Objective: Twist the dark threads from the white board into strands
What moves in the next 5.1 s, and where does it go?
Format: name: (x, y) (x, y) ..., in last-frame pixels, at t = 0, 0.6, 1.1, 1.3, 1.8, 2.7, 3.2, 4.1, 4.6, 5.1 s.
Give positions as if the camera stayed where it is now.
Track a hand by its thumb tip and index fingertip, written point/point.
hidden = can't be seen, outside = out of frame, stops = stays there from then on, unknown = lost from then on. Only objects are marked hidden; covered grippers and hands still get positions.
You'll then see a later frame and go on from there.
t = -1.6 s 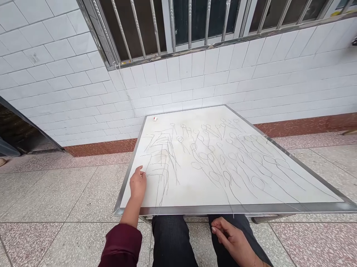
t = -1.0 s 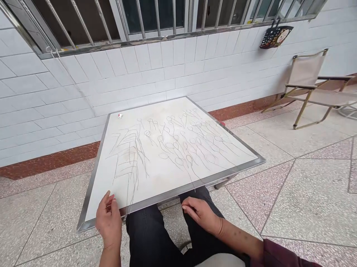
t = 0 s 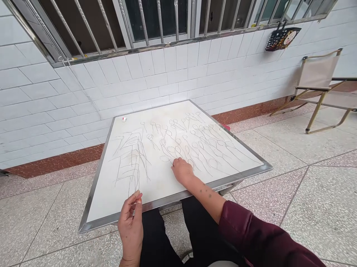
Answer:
long thin looped wire strand: (172, 164) (169, 168) (169, 200) (170, 206) (174, 209) (187, 224) (192, 228) (213, 234) (220, 240) (218, 242)
short thin dark wire: (138, 200) (151, 201) (155, 195) (156, 201) (162, 209) (171, 214) (177, 216) (183, 219) (185, 228) (185, 228)
left hand: (140, 199)/(138, 193) (152, 199)/(148, 191) (155, 193)/(152, 185) (156, 199)/(152, 189) (161, 205)/(157, 194) (168, 209)/(162, 195) (177, 214)/(172, 196) (182, 214)/(179, 198) (186, 223)/(182, 202) (185, 223)/(184, 203)
right hand: (174, 167)/(175, 167) (174, 170)/(174, 170) (170, 198)/(169, 197) (172, 205)/(170, 205) (172, 210)/(170, 207) (181, 204)/(174, 198) (183, 207)/(177, 201) (186, 207)/(183, 210) (189, 224)/(184, 224) (189, 226)/(185, 227)

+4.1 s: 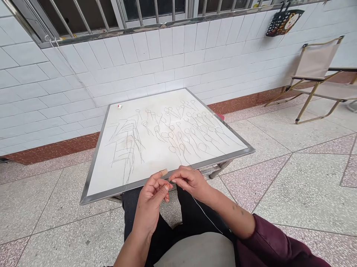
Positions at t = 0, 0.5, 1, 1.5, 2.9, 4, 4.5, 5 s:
long thin looped wire strand: (193, 198) (198, 202) (197, 203) (198, 203) (189, 204) (183, 205) stops
short thin dark wire: (168, 185) (169, 191) (169, 192) (169, 193) (169, 185) stops
left hand: (168, 183)/(167, 172) (171, 189)/(169, 175) (170, 190)/(172, 176) (169, 190)/(169, 176) (168, 186)/(164, 174) (166, 183)/(162, 172) (167, 183)/(162, 171) (169, 184)/(163, 169)
right hand: (172, 179)/(170, 182) (174, 190)/(170, 191) (173, 192)/(171, 194) (174, 191)/(171, 193) (175, 181)/(170, 184) (171, 188)/(170, 195) stops

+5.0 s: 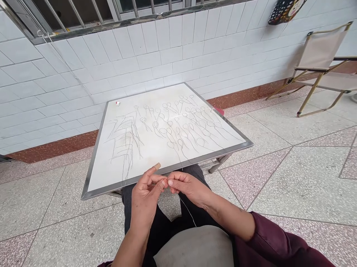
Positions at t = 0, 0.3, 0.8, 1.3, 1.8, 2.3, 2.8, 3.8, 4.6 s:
long thin looped wire strand: (180, 197) (180, 191) (177, 192) (174, 194) (174, 193) (175, 193) (176, 190) (188, 200) (190, 202)
left hand: (165, 178)/(159, 165) (159, 176)/(153, 165) (160, 178)/(153, 167) (160, 180)/(153, 168) (163, 180)/(154, 165) (163, 180)/(156, 166) (162, 179)/(157, 163) (161, 182)/(161, 168) (167, 188)/(168, 171)
right hand: (168, 181)/(167, 188) (166, 187)/(168, 187) (167, 187)/(164, 190) (168, 191)/(167, 196) (169, 189)/(168, 194) (169, 189)/(164, 190) (170, 187)/(170, 186) (172, 178)/(169, 180) (169, 182)/(168, 188)

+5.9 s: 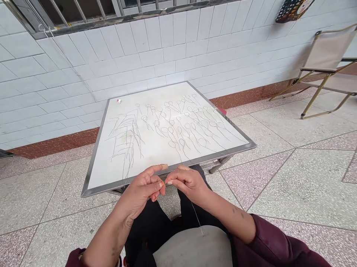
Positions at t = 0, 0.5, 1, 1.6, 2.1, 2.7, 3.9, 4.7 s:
long thin looped wire strand: (190, 199) (195, 196) (188, 197) (184, 194) (185, 202) (188, 195) (186, 197) (180, 202)
left hand: (166, 180)/(167, 167) (149, 173)/(147, 160) (161, 177)/(157, 163) (162, 178)/(160, 166) (167, 184)/(164, 169) (143, 177)/(142, 164) (155, 180)/(156, 169) (159, 175)/(162, 163)
right hand: (169, 179)/(166, 184) (175, 173)/(172, 176) (171, 180)/(170, 165) (171, 178)/(165, 181) (173, 185)/(161, 191) (176, 173)/(167, 175) (169, 179)/(167, 176) (164, 184)/(159, 188)

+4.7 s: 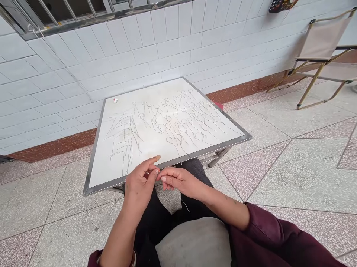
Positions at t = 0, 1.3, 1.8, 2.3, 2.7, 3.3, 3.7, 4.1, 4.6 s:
long thin looped wire strand: (177, 194) (169, 195) (165, 191) (157, 189) (159, 192) (155, 188) (160, 185) (158, 186) (167, 186)
left hand: (156, 170)/(159, 158) (153, 171)/(150, 158) (153, 173)/(151, 159) (140, 168)/(136, 157) (133, 169)/(127, 157) (138, 170)/(132, 158) (137, 172)/(134, 159) (138, 175)/(136, 159) (140, 172)/(140, 161)
right hand: (161, 178)/(157, 182) (159, 185)/(153, 185) (163, 188)/(159, 191) (165, 195)/(160, 198) (170, 197)/(166, 204) (154, 185)/(153, 181) (151, 180)/(150, 185) (151, 183)/(147, 187) (151, 180)/(149, 182)

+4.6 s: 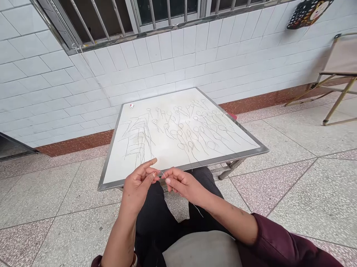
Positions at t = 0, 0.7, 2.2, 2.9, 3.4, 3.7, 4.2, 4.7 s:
left hand: (156, 171)/(156, 161) (156, 169)/(156, 162) (163, 177)/(169, 166) (161, 174)/(160, 162) (163, 175)/(163, 163) (161, 172)/(160, 162) (158, 174)/(160, 162) (161, 176)/(163, 165)
right hand: (165, 180)/(163, 181) (169, 176)/(167, 175) (172, 175)/(171, 177) (171, 170)/(169, 173) (168, 172)/(169, 174) (168, 177)/(167, 175) (167, 182)/(166, 184) (168, 183)/(164, 184)

